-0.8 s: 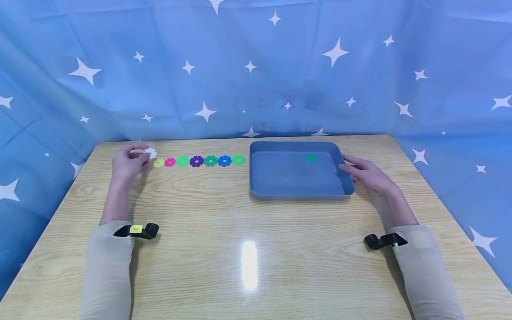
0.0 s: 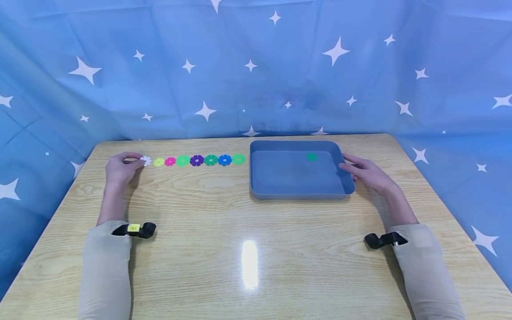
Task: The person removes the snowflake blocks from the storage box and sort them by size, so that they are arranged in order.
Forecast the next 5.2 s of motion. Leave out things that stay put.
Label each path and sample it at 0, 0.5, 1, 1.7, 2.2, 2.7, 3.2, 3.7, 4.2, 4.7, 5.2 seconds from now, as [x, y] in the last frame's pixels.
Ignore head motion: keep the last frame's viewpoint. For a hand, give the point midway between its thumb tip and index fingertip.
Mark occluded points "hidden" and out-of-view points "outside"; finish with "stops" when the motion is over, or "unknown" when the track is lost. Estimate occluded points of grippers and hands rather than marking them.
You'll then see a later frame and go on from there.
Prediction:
left hand: [149, 159] [149, 160] [149, 157] [186, 147] [228, 151] [269, 158] [305, 166] [320, 158] [324, 154] [321, 159] [318, 162]

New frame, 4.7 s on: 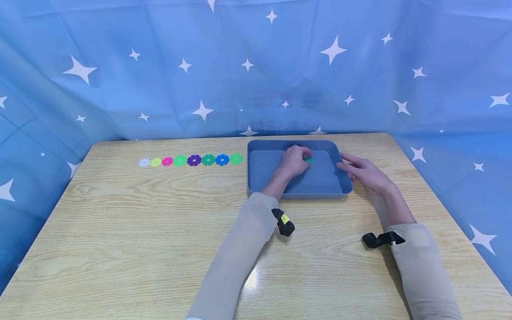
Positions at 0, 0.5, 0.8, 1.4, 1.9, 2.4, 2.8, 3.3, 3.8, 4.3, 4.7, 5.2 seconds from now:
green snowflake block: [309, 159] [306, 160] [304, 161] [291, 157] [265, 152] [234, 151] [211, 149] [174, 149] [140, 155] [131, 161] stops
left hand: [318, 159] [316, 161] [313, 160] [297, 154] [271, 149] [240, 148] [217, 146] [177, 146] [143, 153] [133, 158] stops

